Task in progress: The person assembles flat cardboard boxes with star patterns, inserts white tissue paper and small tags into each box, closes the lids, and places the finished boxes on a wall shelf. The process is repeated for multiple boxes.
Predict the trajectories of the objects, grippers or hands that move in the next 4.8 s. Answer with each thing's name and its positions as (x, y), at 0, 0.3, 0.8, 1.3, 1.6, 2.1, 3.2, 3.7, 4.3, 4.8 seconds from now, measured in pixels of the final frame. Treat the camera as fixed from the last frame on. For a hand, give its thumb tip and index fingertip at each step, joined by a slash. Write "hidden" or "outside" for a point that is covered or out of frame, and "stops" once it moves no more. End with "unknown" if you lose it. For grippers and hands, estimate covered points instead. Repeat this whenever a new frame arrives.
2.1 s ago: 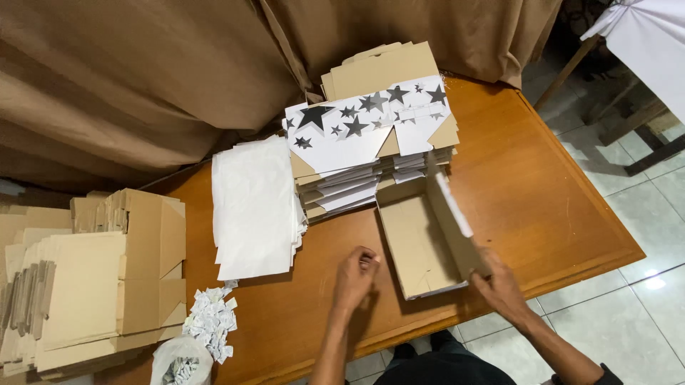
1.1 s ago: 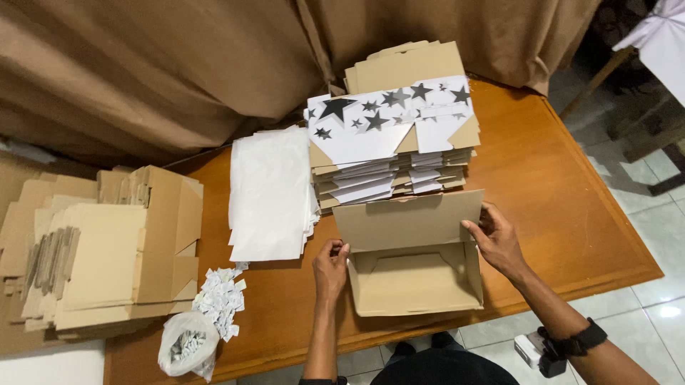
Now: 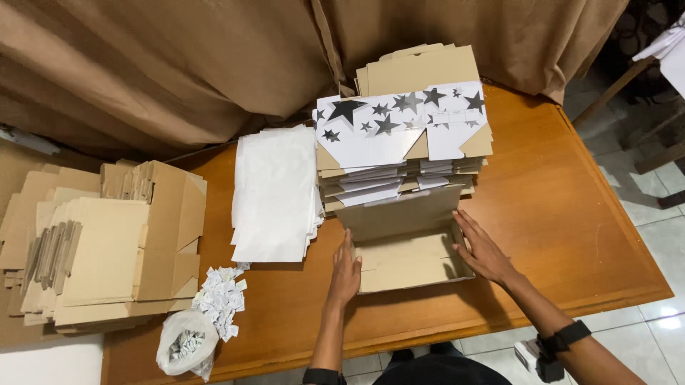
star-patterned cardboard shoe box: (408, 248) (407, 244) (397, 245) (397, 247) (395, 267) stops
white tissue paper sheet: (274, 196) (274, 196) (274, 196) (274, 196) (274, 196) (274, 196) (274, 196) (274, 196) (274, 196) (264, 222)
left hand: (359, 256)/(349, 232) (361, 256)/(349, 234) (367, 296)/(346, 274) (366, 298)/(348, 282) (369, 297)/(350, 279) (372, 292)/(354, 277) (280, 369)/(261, 356) (271, 329)/(259, 315) (287, 297)/(287, 282) (283, 290)/(283, 286)
right hand: (454, 244)/(456, 214) (453, 249)/(454, 215) (445, 281)/(454, 240) (447, 279)/(456, 245) (449, 282)/(459, 249) (452, 279)/(461, 242) (335, 333)/(333, 298) (304, 318)/(311, 289) (303, 299)/(298, 275) (303, 289)/(302, 280)

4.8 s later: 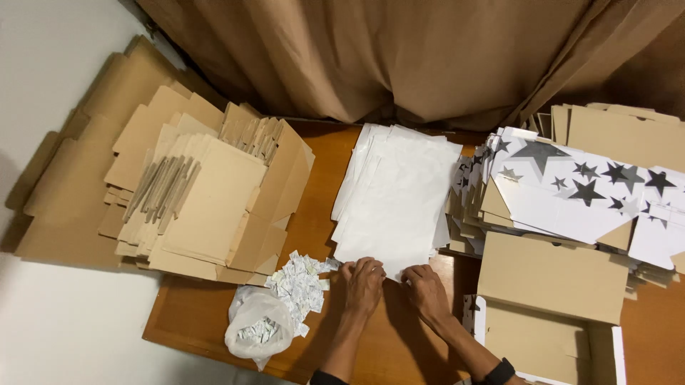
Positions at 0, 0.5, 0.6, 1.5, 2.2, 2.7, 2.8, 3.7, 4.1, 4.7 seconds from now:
white tissue paper sheet: (398, 201) (381, 242) (378, 255) outside (683, 378) (669, 366) (624, 351) (536, 325) (556, 337) (552, 335)
left hand: (380, 277)/(382, 274) (360, 307)/(363, 302) (360, 320)/(362, 315) outside outside (623, 325)/(643, 300) (567, 315)/(576, 294) (461, 308)/(443, 283) (493, 318)/(480, 293) (516, 345)/(509, 307)
right hand: (405, 285)/(405, 275) (412, 307)/(439, 266) (413, 312)/(441, 271) outside outside/(572, 360) (666, 364)/(631, 334) (665, 350)/(636, 323) (609, 345)/(615, 346) (611, 355)/(648, 339) (559, 356)/(572, 323)

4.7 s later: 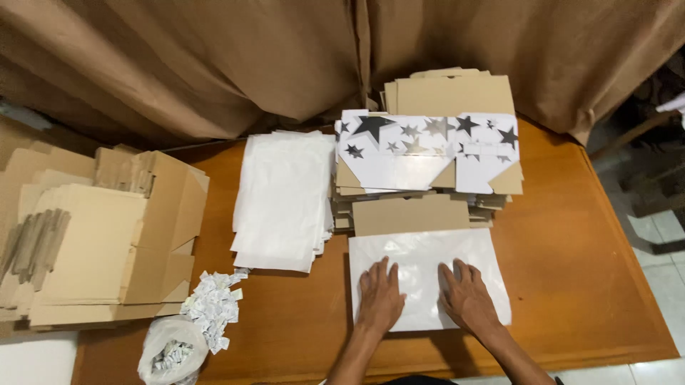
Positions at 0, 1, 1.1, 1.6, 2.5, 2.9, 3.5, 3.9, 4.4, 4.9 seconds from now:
white tissue paper sheet: (426, 278) (422, 286) (421, 284) (422, 291) (442, 280) stops
small white tag packet: hidden hidden hidden hidden hidden hidden hidden hidden (268, 284) (282, 295)
left hand: (403, 295)/(392, 265) (389, 293)/(398, 267) (389, 294)/(398, 265) (393, 306)/(396, 275) (404, 285)/(384, 271) (364, 320)/(345, 311) (296, 325)/(283, 319) (281, 304)/(267, 292) (284, 300)/(271, 287) (287, 296)/(284, 293)
right hand: (440, 295)/(443, 265) (448, 293)/(436, 258) (449, 288)/(435, 259) (446, 292)/(430, 264) (434, 287)/(427, 261) (394, 308)/(380, 282) (306, 326)/(296, 304) (277, 298)/(270, 278) (280, 288)/(271, 279) (289, 293)/(288, 287)

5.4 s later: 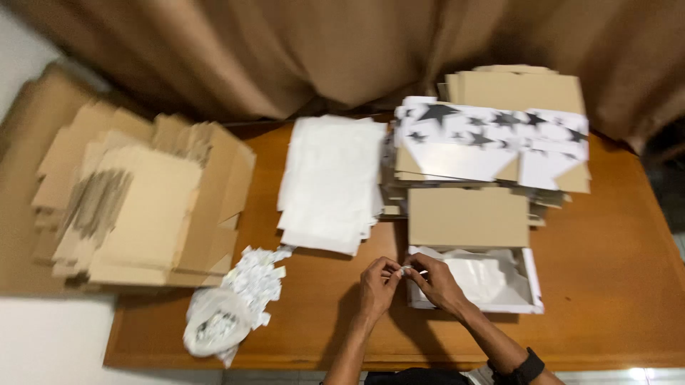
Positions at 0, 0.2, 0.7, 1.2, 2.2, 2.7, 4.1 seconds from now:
star-patterned cardboard shoe box: (471, 257) (471, 257) (471, 257) (455, 246) (452, 283) (462, 276) (448, 274)
small white tag packet: (404, 269) (445, 273) (486, 271) (486, 271) hidden hidden hidden
left hand: (399, 271)/(396, 269) (437, 273)/(433, 271) (463, 265)/(458, 254) (422, 221)/(397, 201) (406, 272)/(396, 260) (440, 306)/(439, 290) (441, 312)/(444, 302)
right hand: (406, 269)/(406, 267) (447, 273)/(447, 271) (487, 272)/(487, 258) (503, 229)/(523, 207) (519, 288)/(517, 268) (482, 320)/(475, 299) (461, 322)/(455, 307)

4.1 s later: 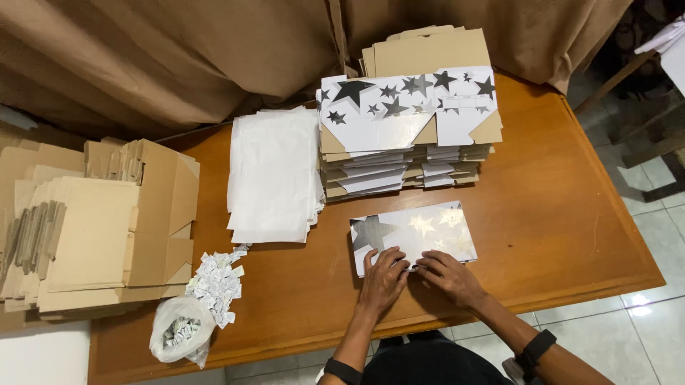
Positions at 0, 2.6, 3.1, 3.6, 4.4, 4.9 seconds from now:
star-patterned cardboard shoe box: (412, 240) hidden (392, 204) (402, 276) outside hidden

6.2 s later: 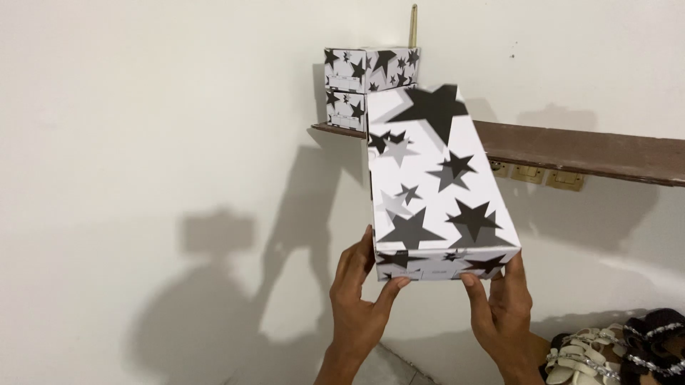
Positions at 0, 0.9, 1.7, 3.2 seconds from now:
star-patterned cardboard shoe box: (437, 184) (394, 108) (380, 118) (378, 113)
left hand: (409, 278)/(370, 227) (366, 166)/(346, 134) (358, 150)/(345, 125) (377, 157)/(363, 136)
right hand: (467, 277)/(491, 237) (411, 169)/(442, 139) (391, 149)/(423, 122) (371, 161)/(398, 137)

